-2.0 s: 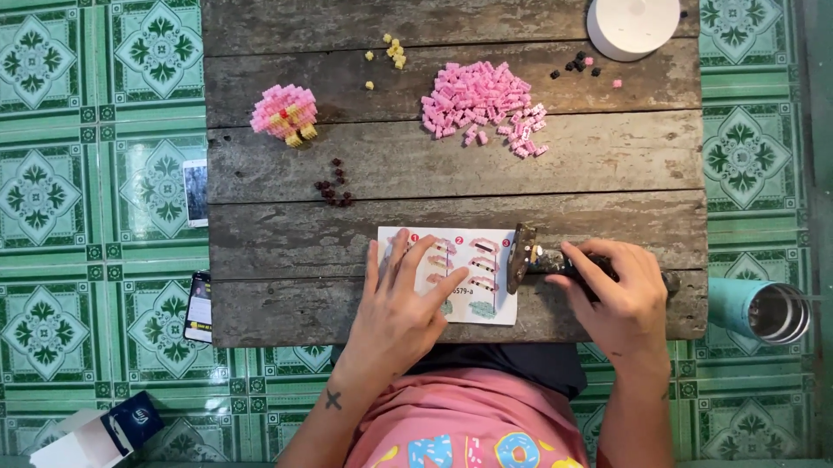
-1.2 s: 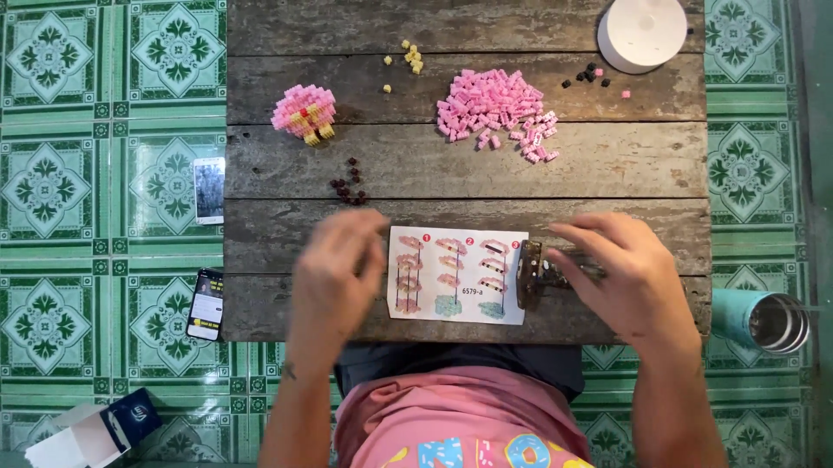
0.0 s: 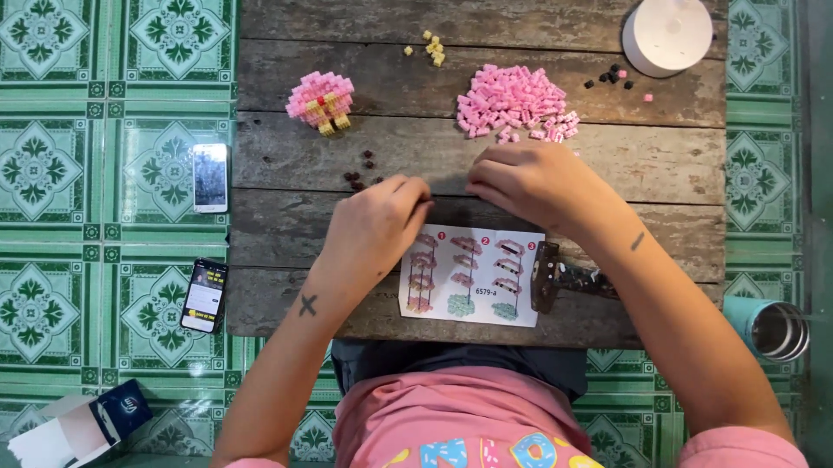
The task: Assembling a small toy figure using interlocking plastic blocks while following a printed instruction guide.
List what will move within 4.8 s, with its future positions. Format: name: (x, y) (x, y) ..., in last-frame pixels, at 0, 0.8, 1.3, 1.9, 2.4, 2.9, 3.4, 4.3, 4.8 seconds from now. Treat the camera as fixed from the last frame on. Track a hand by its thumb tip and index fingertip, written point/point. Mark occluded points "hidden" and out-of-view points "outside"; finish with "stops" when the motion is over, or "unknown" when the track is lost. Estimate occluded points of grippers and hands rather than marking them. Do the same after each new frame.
small yellow block: hidden hidden hidden hidden hidden hidden (470, 179) (458, 282) (460, 281)
left hand: (425, 206)/(424, 203) (464, 180)/(464, 177) (460, 187)/(467, 167) (457, 181)/(462, 174) (456, 181)/(463, 173) (459, 180)/(463, 173) (460, 182)/(460, 176) (447, 286)/(453, 280) (451, 289)/(457, 287)
right hand: (471, 188)/(477, 179) (497, 187)/(498, 183) (500, 189)/(499, 182) (479, 188)/(478, 181) (478, 187)/(479, 181) (477, 186)/(479, 181) (503, 152)/(501, 152) (528, 283)/(521, 270) (481, 299)/(476, 296)

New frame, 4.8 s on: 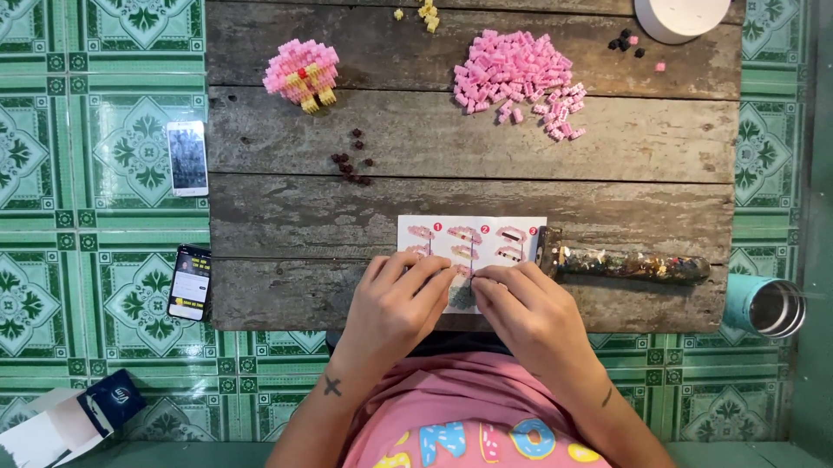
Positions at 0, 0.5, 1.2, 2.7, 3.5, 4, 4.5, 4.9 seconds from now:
right hand: (478, 287)/(473, 284) (464, 279)/(461, 283) (470, 272)/(463, 277) (469, 171)/(454, 165) (441, 43)/(431, 47) (433, 48)/(425, 57) (428, 16)/(413, 40) (424, 77)/(412, 75)

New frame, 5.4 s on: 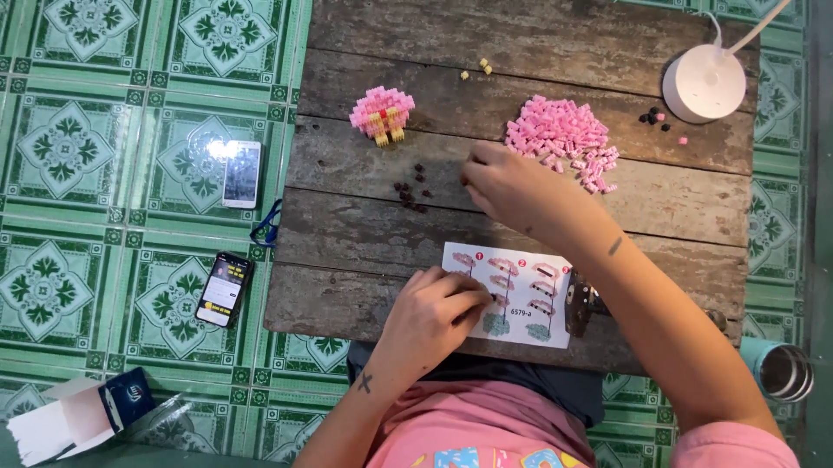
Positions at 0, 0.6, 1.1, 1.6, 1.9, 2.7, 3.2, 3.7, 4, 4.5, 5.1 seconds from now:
long yellow block: hidden hidden hidden (508, 244) (505, 256) (496, 289) stops
small yellow block: hidden hidden hidden (506, 204) (506, 204) (506, 204) (506, 204) (507, 206) (507, 222) (505, 250) (504, 286)
left hand: (483, 301)/(488, 300) (480, 299)/(484, 295) (481, 296)/(486, 293) (479, 295)/(484, 293) (477, 294)/(482, 292) (478, 288)/(480, 294) (480, 291)/(479, 294) (474, 289)/(478, 287) (477, 294)/(487, 291) stops
right hand: (472, 194)/(478, 184) (497, 192)/(491, 185) (514, 215)/(513, 207) (555, 276)/(549, 267) (515, 249)/(511, 242) (503, 293)/(499, 291) (504, 297)/(497, 294) (514, 208)/(510, 200) (527, 283)/(525, 280) (527, 302)/(523, 304) (517, 288)/(509, 293)

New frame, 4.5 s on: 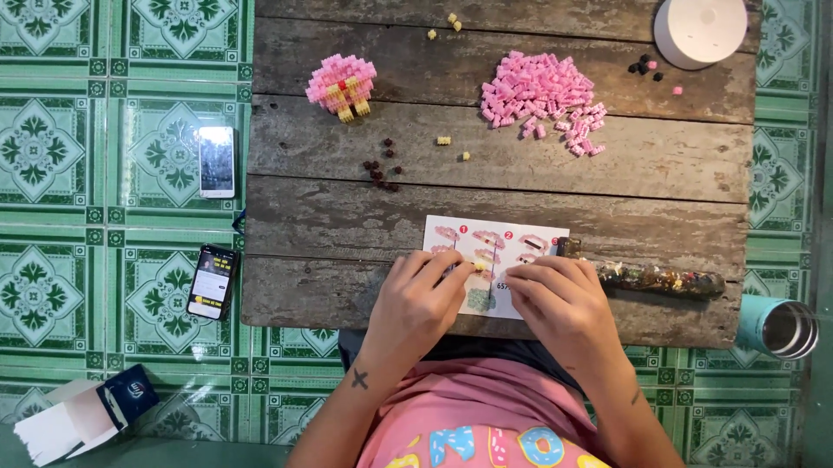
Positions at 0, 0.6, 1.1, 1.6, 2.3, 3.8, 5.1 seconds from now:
small yellow block: (488, 227) (488, 265) hidden hidden hidden hidden hidden
small black block: hidden hidden hidden hidden (572, 106) hidden (503, 277)
left hand: (459, 273)/(470, 270) (461, 270)/(472, 268) (460, 273)/(473, 270) (462, 279)/(473, 268) (454, 278)/(472, 266) (453, 275)/(465, 270) (469, 287)/(478, 275)
right hand: (515, 280)/(510, 283) (502, 267)/(494, 272) (493, 270)/(489, 271) (649, 73)/(637, 56) (576, 103)/(574, 102) (455, 190)/(458, 183) (506, 276)/(507, 271)

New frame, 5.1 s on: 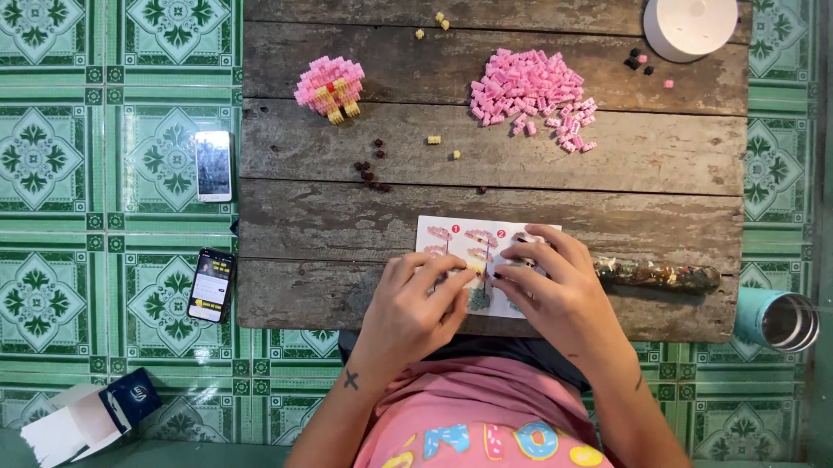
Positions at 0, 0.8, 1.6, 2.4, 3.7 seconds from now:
right hand: (501, 274)/(501, 269) (491, 271)/(490, 278) (489, 275)/(483, 274) (477, 203)/(490, 200) (517, 281)/(517, 282)

